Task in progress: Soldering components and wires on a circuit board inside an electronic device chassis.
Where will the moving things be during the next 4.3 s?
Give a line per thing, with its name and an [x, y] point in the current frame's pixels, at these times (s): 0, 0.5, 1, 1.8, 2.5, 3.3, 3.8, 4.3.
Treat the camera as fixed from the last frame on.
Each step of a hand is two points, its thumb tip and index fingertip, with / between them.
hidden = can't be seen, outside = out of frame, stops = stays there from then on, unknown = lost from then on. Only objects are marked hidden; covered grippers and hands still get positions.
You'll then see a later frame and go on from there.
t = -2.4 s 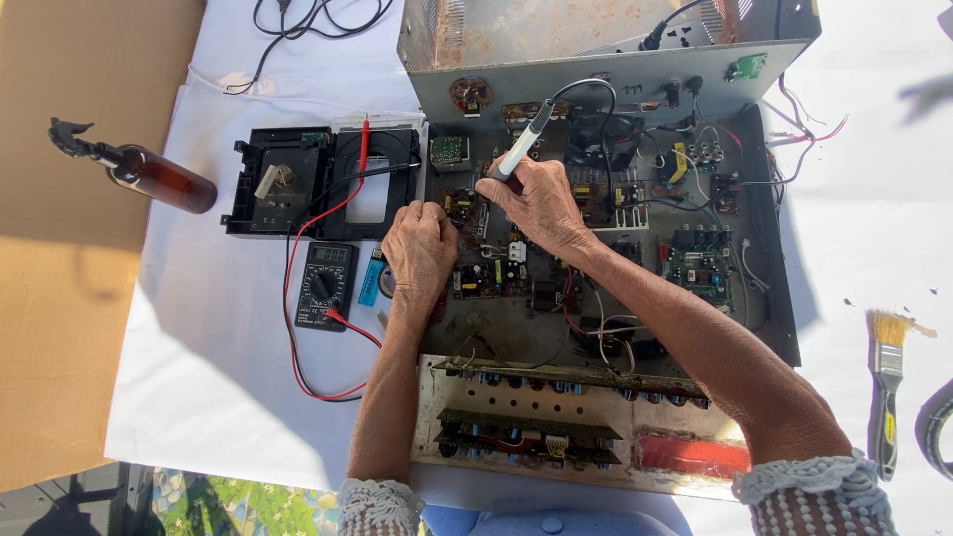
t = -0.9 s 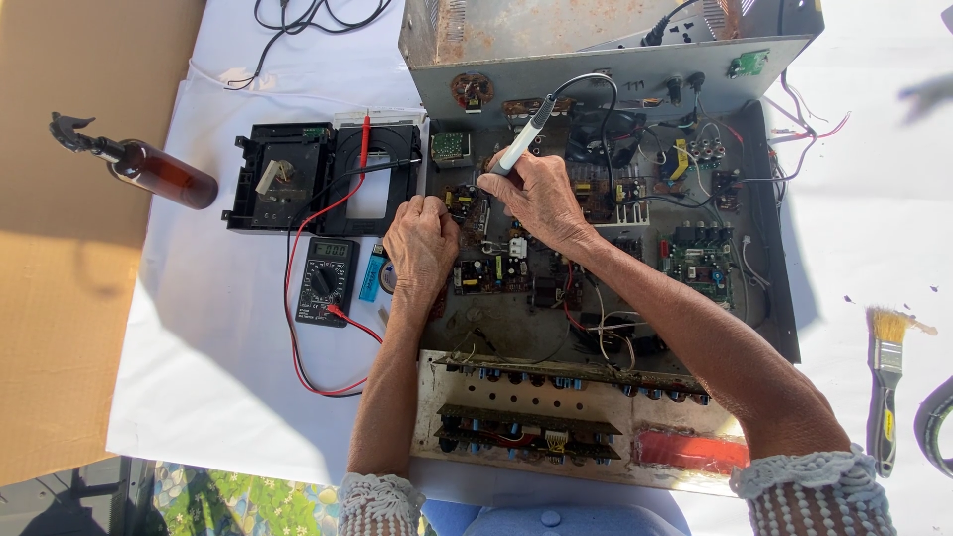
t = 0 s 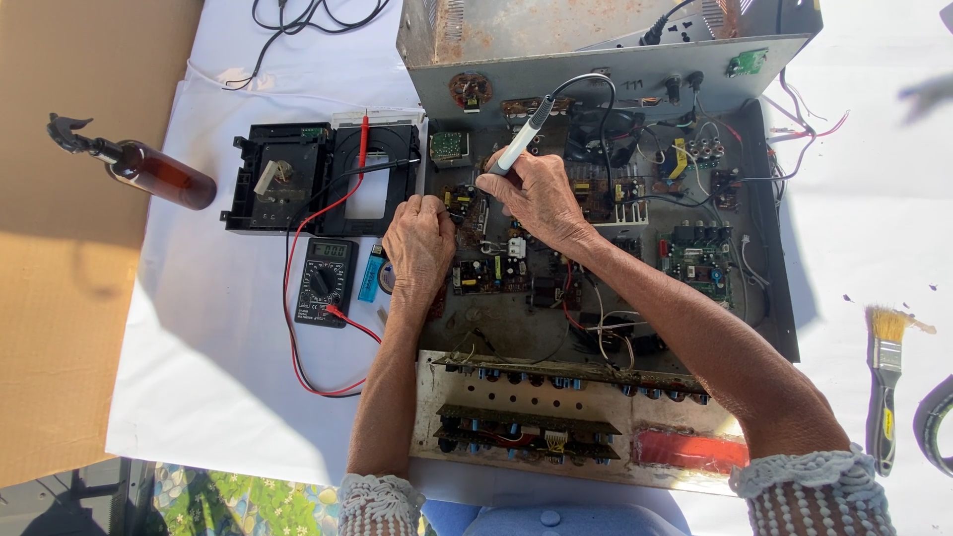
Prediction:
left hand: [437, 216]/[439, 217] [439, 214]/[439, 217] [439, 214]/[439, 216] [436, 214]/[438, 215] [436, 215]/[437, 216] [445, 206]/[447, 202] [448, 209]/[449, 193] [453, 203]/[449, 204]

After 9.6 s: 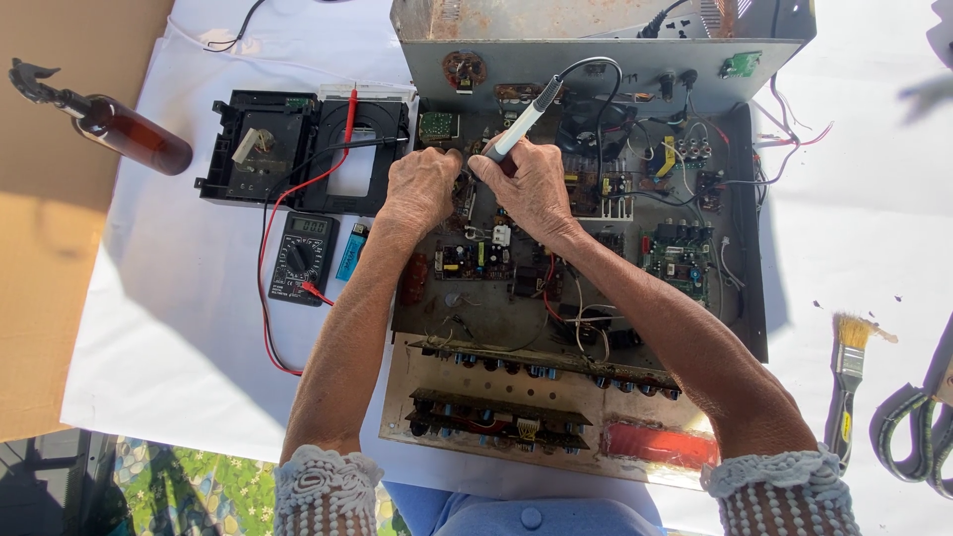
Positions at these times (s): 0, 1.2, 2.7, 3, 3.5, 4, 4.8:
left hand: [438, 194]/[450, 168] [432, 187]/[440, 172] [434, 190]/[438, 178] [430, 191]/[435, 179] [434, 190]/[437, 178] [437, 182]/[437, 183] [444, 178]/[436, 186]

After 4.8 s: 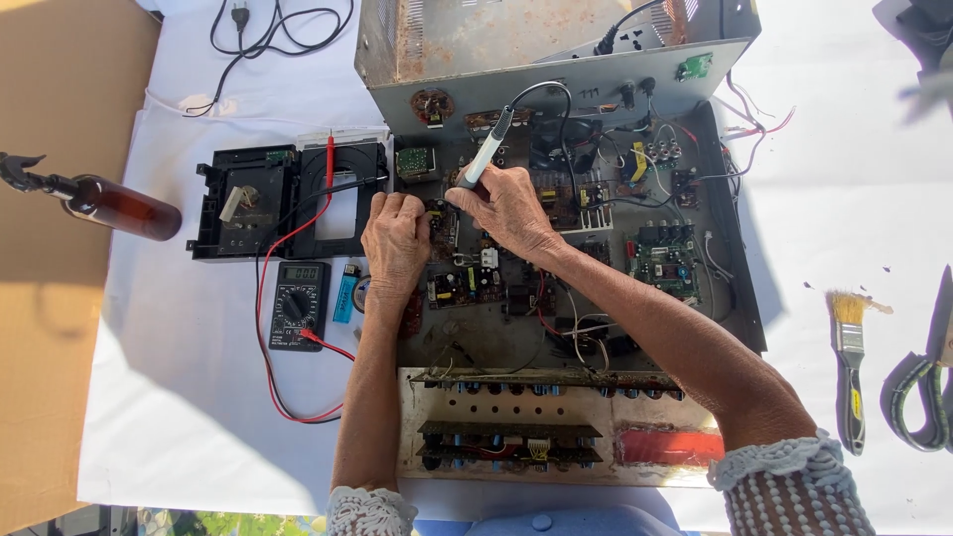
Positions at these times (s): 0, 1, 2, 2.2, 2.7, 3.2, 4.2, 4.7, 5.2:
left hand: [426, 211]/[419, 220] [422, 216]/[419, 220] [414, 221]/[409, 235] [417, 223]/[410, 236] [419, 231]/[410, 239] [417, 233]/[409, 246] stops

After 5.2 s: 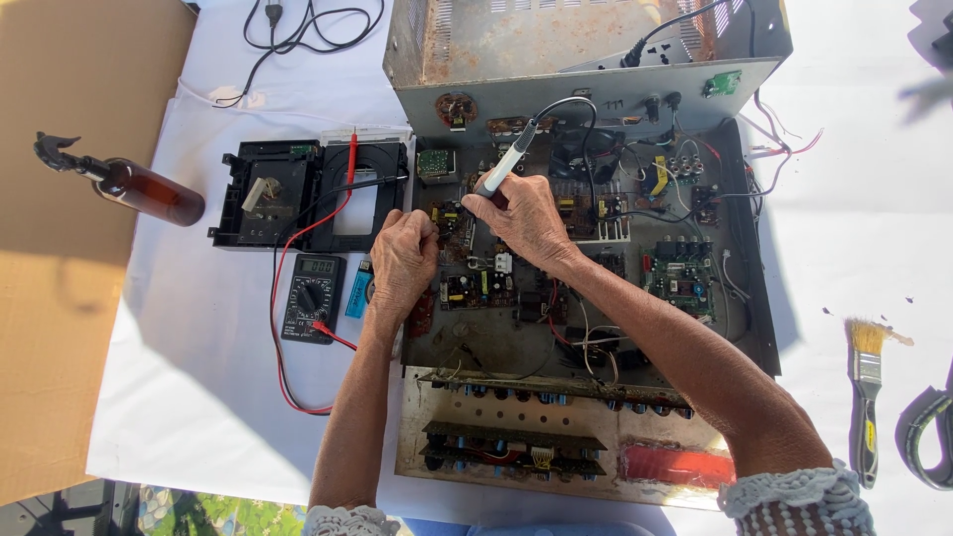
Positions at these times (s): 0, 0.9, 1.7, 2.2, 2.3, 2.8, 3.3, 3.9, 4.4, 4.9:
white and gray soldering iron: [500, 168] [518, 161] [508, 169] [508, 168] [509, 169] [511, 169] [507, 167] stops
left hand: [430, 237]/[426, 244] [441, 241]/[439, 248] [438, 235]/[443, 234] [449, 240]/[455, 229] [448, 242]/[452, 230] [447, 230]/[444, 231] [447, 233]/[443, 234] stops

